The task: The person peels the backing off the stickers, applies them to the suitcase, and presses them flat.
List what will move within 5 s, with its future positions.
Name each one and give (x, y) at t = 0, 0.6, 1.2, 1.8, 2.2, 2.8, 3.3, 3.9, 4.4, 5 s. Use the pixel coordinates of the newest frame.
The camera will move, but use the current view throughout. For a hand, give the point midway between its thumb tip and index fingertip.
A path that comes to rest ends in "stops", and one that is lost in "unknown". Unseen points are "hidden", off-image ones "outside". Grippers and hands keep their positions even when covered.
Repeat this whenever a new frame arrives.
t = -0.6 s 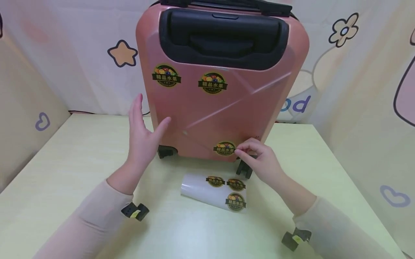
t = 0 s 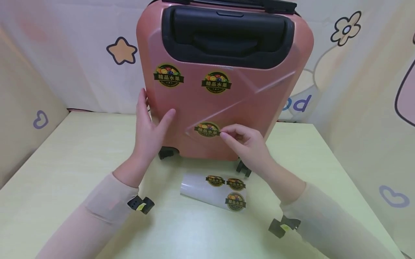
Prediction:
round fruit sticker: (207, 129) (192, 108) (190, 105) stops
left hand: (163, 100) (165, 93) (167, 93) (170, 91) (169, 90) (168, 88) (170, 85) (162, 86) (175, 92) (165, 89)
right hand: (222, 135) (207, 116) (204, 113) (204, 112) (204, 112) (205, 112) (204, 113) (220, 99) (229, 70) (224, 70)

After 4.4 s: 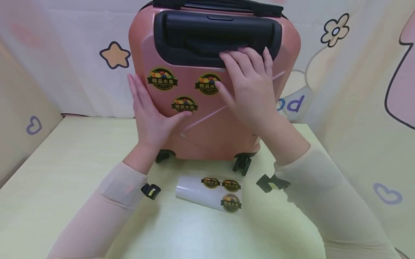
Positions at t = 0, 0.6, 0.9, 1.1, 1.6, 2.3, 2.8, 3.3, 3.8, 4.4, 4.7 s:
left hand: (169, 95) (159, 92) (169, 96) (167, 94) (174, 95) (165, 88) (176, 91) (171, 87) (166, 85) (169, 88) (165, 87)

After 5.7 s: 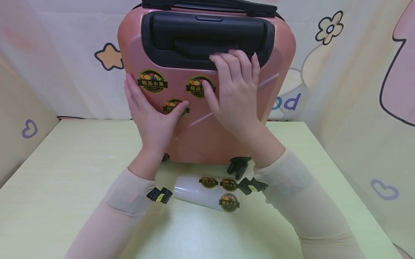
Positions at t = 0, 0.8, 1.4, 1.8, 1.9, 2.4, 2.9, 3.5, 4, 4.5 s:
left hand: (162, 88) (164, 94) (162, 96) (158, 95) (154, 95) (165, 100) (158, 100) (158, 102) (153, 103) (167, 132)

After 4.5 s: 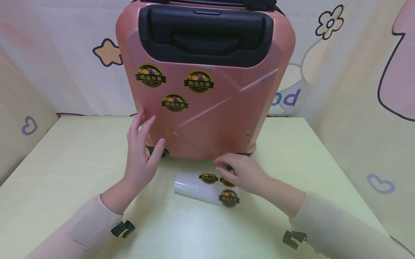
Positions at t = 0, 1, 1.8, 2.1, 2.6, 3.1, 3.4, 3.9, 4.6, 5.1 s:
left hand: (166, 128) (199, 172) (203, 179) (203, 180) (206, 181) (207, 181) (208, 181) (208, 182) (202, 178) (197, 174)
right hand: (217, 166) (211, 181) (212, 182) (210, 188) (209, 188) (210, 187) (210, 186) (210, 187) (211, 185) (214, 182)

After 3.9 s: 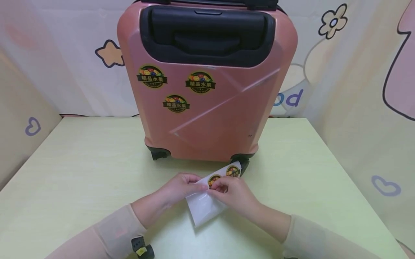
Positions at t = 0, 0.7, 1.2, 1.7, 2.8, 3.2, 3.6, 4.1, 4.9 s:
round fruit sticker: (215, 182) (214, 181) (213, 181) (214, 180) (211, 178) (207, 174) (209, 170) (215, 167) (212, 164)
white sticker backing sheet: (213, 194) (212, 193) (209, 191) (206, 190) stops
left hand: (210, 183) (203, 179) (199, 175) (196, 172) (196, 168) (210, 173) (214, 173) (214, 172) (206, 167)
right hand: (212, 188) (212, 186) (216, 183) (219, 180) (220, 178) (217, 176) (216, 174) (214, 175) (220, 165)

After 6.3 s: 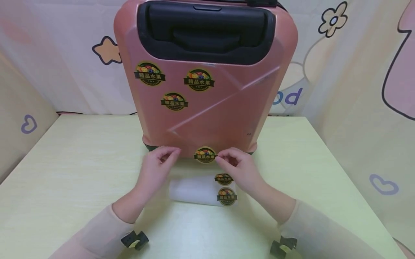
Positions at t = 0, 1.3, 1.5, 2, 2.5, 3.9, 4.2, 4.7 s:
round fruit sticker: (205, 155) (194, 134) (193, 135) (193, 134) stops
left hand: (185, 150) (163, 120) (164, 121) unknown
right hand: (218, 158) (207, 141) (207, 141) (205, 141) (205, 139) (207, 139) (213, 138) (226, 88)

